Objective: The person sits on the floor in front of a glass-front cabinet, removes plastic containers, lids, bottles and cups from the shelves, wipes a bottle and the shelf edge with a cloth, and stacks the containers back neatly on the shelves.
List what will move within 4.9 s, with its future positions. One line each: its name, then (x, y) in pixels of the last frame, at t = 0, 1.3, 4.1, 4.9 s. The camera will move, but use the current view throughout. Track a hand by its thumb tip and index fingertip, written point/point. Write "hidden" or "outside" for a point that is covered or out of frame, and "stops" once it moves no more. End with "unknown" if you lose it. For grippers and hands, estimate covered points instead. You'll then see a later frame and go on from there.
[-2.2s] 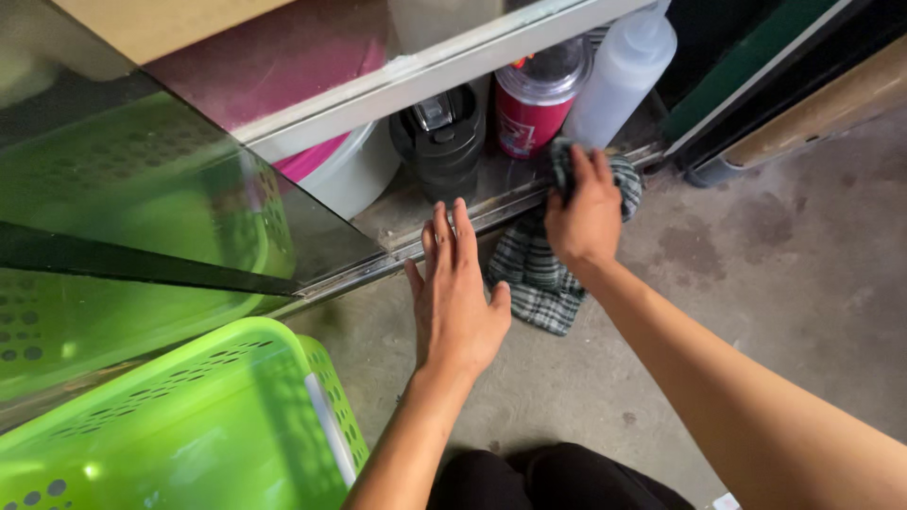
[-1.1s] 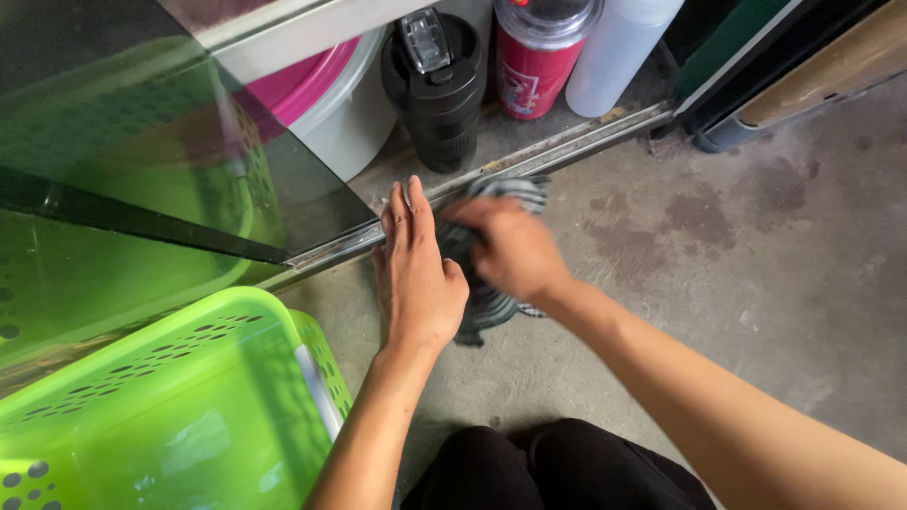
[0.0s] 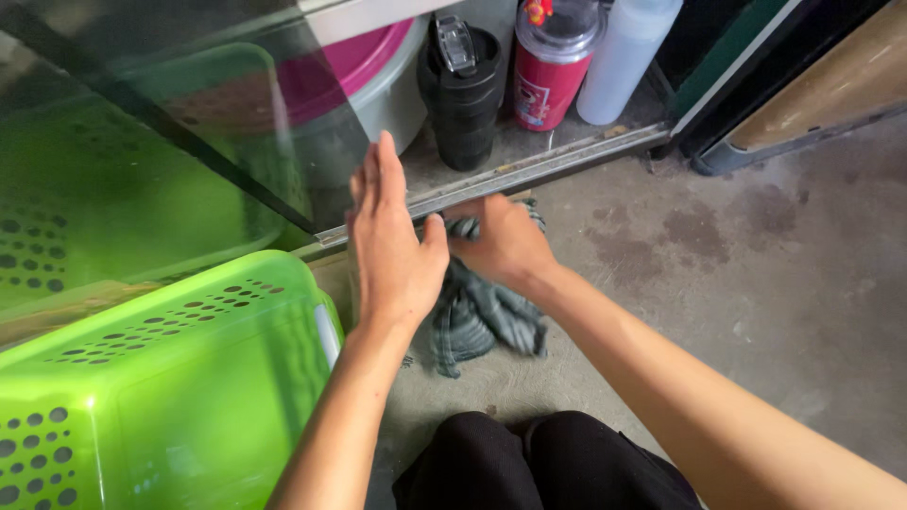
tinted glass sliding door: (177, 127) (64, 123) (370, 7) outside
left hand: (433, 216)/(380, 131) outside (361, 48)/outside (369, 78)/outside
right hand: (447, 234)/(442, 201) outside unknown

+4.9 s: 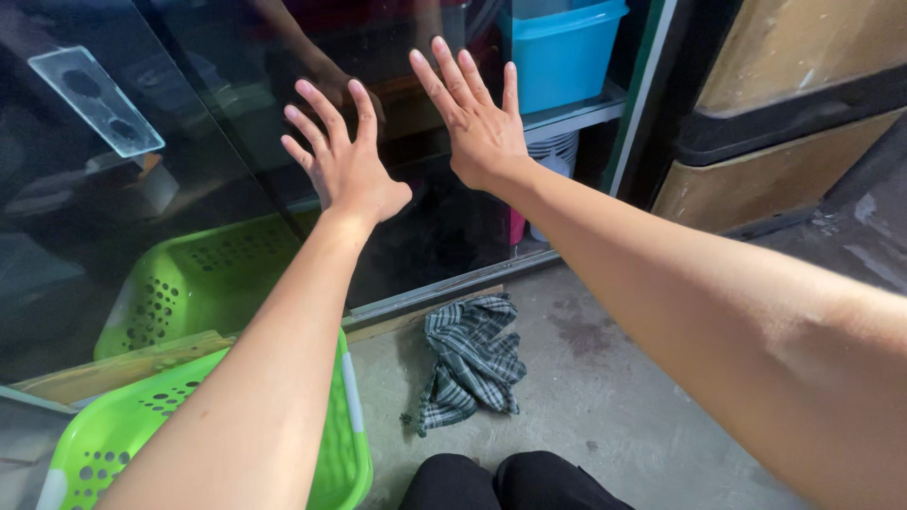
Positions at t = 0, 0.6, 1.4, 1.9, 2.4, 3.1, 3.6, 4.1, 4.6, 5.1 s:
tinted glass sliding door: (390, 142) (457, 127) (443, 124) (442, 126) (434, 134) (420, 127) (384, 219) stops
left hand: (398, 192)/(352, 78) (456, 179)/(434, 57) (381, 180)/(332, 66) (389, 175)/(334, 68) (395, 170)/(333, 65) (397, 188)/(347, 67) (406, 236)/(354, 142) (370, 349)/(358, 292) (142, 406)/outside outside
right hand: (474, 133)/(415, 55) (550, 116)/(501, 28) (492, 116)/(442, 20) (508, 112)/(441, 23) (522, 105)/(446, 21) (489, 130)/(475, 7) (514, 183)/(567, 38) (485, 328)/(472, 270) (660, 312)/outside (746, 292)/outside

